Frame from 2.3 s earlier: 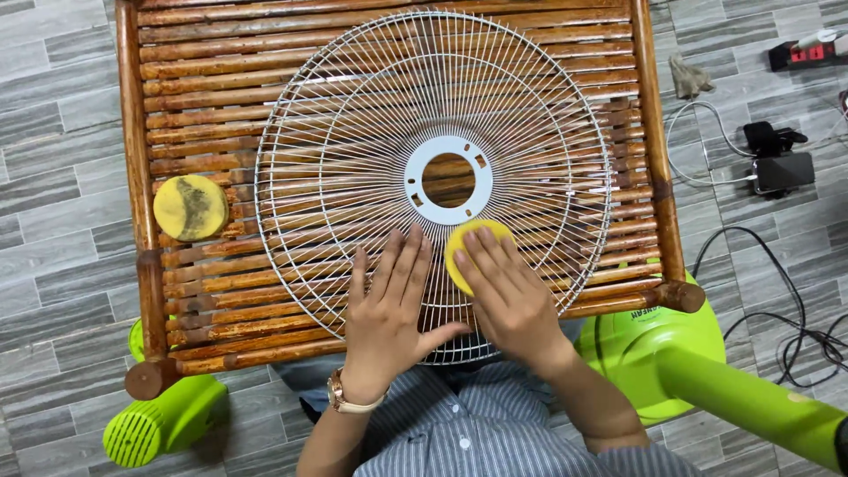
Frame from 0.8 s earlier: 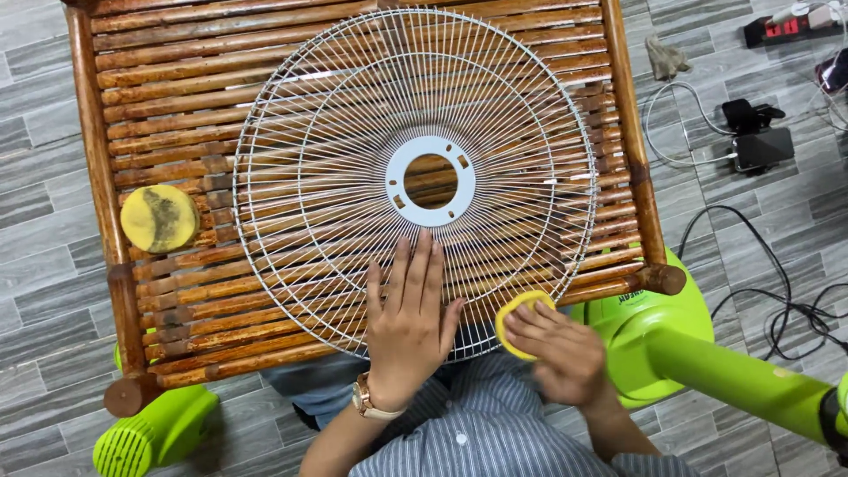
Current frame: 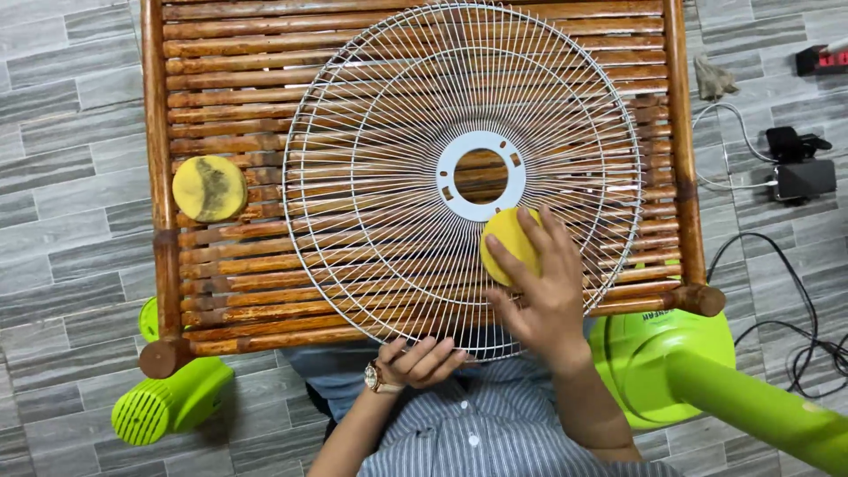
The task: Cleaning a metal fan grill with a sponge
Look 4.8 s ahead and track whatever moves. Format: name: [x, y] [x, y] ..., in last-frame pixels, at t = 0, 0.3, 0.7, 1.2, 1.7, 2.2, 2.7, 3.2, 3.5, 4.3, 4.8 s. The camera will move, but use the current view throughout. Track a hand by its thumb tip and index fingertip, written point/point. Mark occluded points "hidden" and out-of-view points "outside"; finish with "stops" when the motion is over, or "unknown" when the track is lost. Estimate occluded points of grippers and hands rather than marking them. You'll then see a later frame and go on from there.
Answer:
round yellow sponge: [513, 246] [508, 255] [519, 248] [504, 254] [502, 308] [507, 334] [517, 346] [524, 348] [467, 348] [584, 331] [536, 320]
left hand: [472, 359]/[464, 349] [453, 354]/[466, 353] [448, 348]/[466, 351] [450, 350]/[466, 352] [474, 364]/[453, 349] [473, 355]/[455, 344] [464, 351]/[457, 343] [462, 348]/[458, 342] [455, 351]/[441, 359] [457, 343]/[450, 360] [450, 342]/[447, 357]
right hand: [480, 287]/[487, 239] [486, 271]/[501, 235] [490, 263]/[509, 231] [499, 253]/[508, 247] [504, 312]/[511, 306] [509, 340]/[514, 331] [495, 362]/[516, 332] [509, 347]/[519, 341] [466, 349]/[462, 338] [566, 321]/[569, 319] [519, 310]/[523, 306]

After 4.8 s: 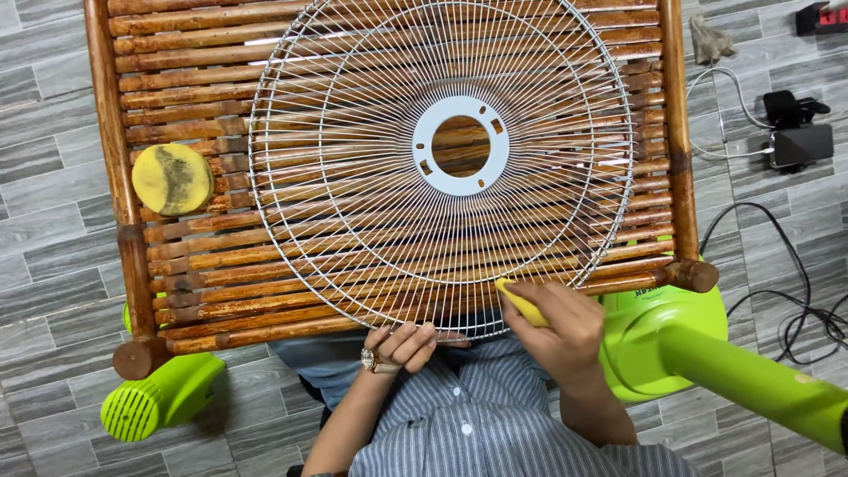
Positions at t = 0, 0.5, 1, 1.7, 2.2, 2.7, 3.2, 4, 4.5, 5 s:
round white metal fan grill: [453, 147] [449, 146] [451, 145] [452, 143] [421, 153] [405, 155] stops
round yellow sponge: [522, 303] [517, 332] [520, 315] [539, 331] [578, 293] [557, 277] [460, 238] [470, 244] [479, 267] [490, 295]
left hand: [437, 328]/[435, 343] [465, 335]/[430, 337] [434, 326]/[434, 340] [434, 331]/[430, 338] [395, 327]/[385, 339] [402, 317]/[384, 294] [458, 291]/[432, 236] [459, 293]/[434, 238] [458, 290]/[435, 237] [443, 282]/[433, 237]
right hand: [505, 294]/[508, 289] [513, 321]/[514, 313] [506, 303]/[506, 300] [521, 327]/[518, 316] [564, 293]/[582, 268] [547, 273]/[561, 248] [458, 220]/[448, 217] [468, 239]/[459, 242] [478, 266]/[475, 271] [488, 293]/[488, 297]

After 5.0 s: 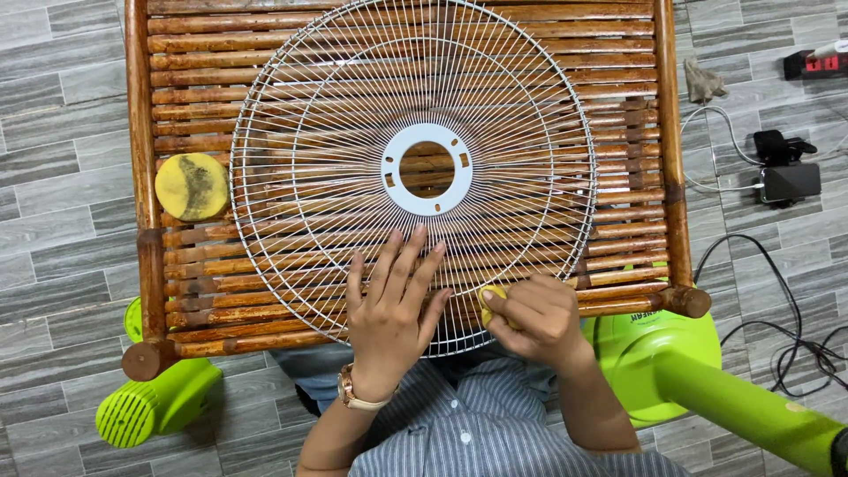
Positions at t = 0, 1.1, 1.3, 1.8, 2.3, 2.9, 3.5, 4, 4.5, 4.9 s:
round white metal fan grill: [421, 171] [420, 170] [423, 169] [421, 170] [423, 169] [422, 170] [419, 171] [422, 165] [413, 167] [447, 166]
round yellow sponge: [494, 305] [528, 325] [466, 244] [471, 308] [486, 339] [476, 302] [461, 327] [551, 314] [566, 246] [545, 314]
left hand: [450, 290]/[442, 245] [438, 287]/[434, 242] [436, 284]/[433, 241] [434, 280]/[426, 235] [437, 280]/[424, 236] [426, 283]/[426, 241] [422, 283]/[423, 241] [432, 308]/[421, 277] [367, 322]/[320, 279] [328, 259]/[325, 217]
right hand: [493, 302]/[492, 306] [517, 331]/[519, 297] [457, 251]/[462, 214] [469, 309]/[469, 300] [486, 344]/[484, 329] [467, 305]/[471, 286] [457, 332]/[455, 328] [545, 316]/[568, 291] [571, 247]/[571, 212] [535, 311]/[556, 295]

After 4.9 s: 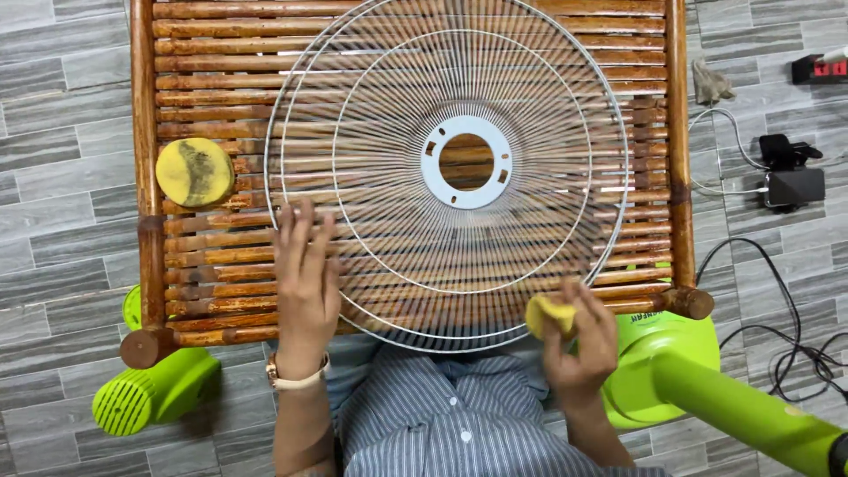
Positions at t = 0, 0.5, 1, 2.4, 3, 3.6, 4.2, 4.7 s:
round white metal fan grill: [458, 164] [461, 172] [460, 172] [464, 179] [466, 176] [466, 174] [472, 176] [474, 177]
round yellow sponge: [551, 317] [580, 272] [473, 247] [566, 250] [462, 331] [561, 272] [507, 259] [516, 347]
left hand: [335, 254]/[334, 212] [430, 277]/[434, 232] [423, 273]/[428, 229] [419, 276]/[423, 233] [431, 319]/[413, 230] [470, 303]/[465, 252] [468, 294]/[464, 254] [468, 290]/[461, 252]
right hand: [541, 313]/[562, 298] [555, 272]/[577, 277] [448, 270]/[452, 232] [566, 268]/[568, 216] [449, 360]/[437, 324] [565, 284]/[564, 263] [473, 287]/[480, 247] [521, 368]/[507, 362]

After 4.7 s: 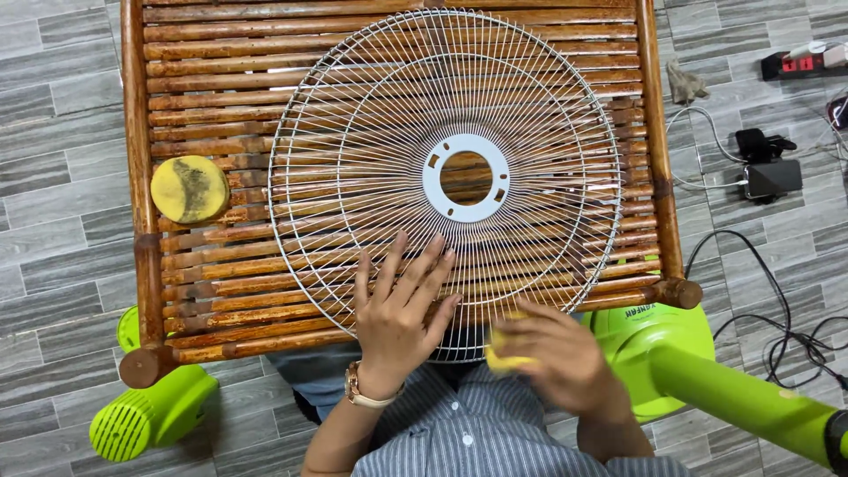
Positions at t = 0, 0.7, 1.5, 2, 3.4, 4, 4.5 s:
round yellow sponge: [510, 344] [504, 258] [509, 260] [501, 257] [531, 383] [495, 245] [514, 326]
left hand: [460, 291]/[451, 254] [457, 295]/[453, 254] [456, 293]/[452, 254] [455, 290]/[450, 253] [457, 292]/[446, 258] [484, 334]/[456, 256] [482, 329]/[454, 252]
right hand: [516, 365]/[502, 360] [485, 250]/[492, 232] [494, 249]/[492, 241] [484, 246]/[492, 233] [513, 379]/[514, 368] [474, 272]/[471, 243] [504, 351]/[496, 329]

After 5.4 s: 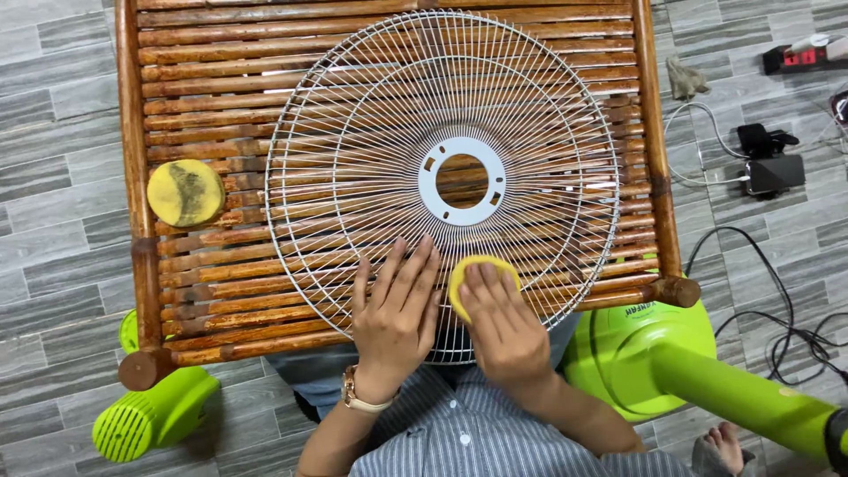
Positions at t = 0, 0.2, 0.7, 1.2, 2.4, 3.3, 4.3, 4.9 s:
round yellow sponge: [482, 289] [489, 325] [571, 313] [501, 255] [518, 345] [591, 256] [535, 306] [583, 341]
left hand: [439, 289]/[437, 253] [438, 288]/[439, 252] [456, 293]/[461, 264] [469, 300]/[462, 254] [466, 300]/[459, 256] [485, 313]/[474, 264] [481, 306]/[466, 258] [478, 322]/[490, 272]
right hand: [467, 312]/[466, 284] [475, 347]/[472, 323] [586, 318]/[578, 297] [477, 280]/[472, 253] [506, 371]/[497, 349] [594, 279]/[598, 249] [527, 335]/[514, 315] [592, 347]/[578, 332]

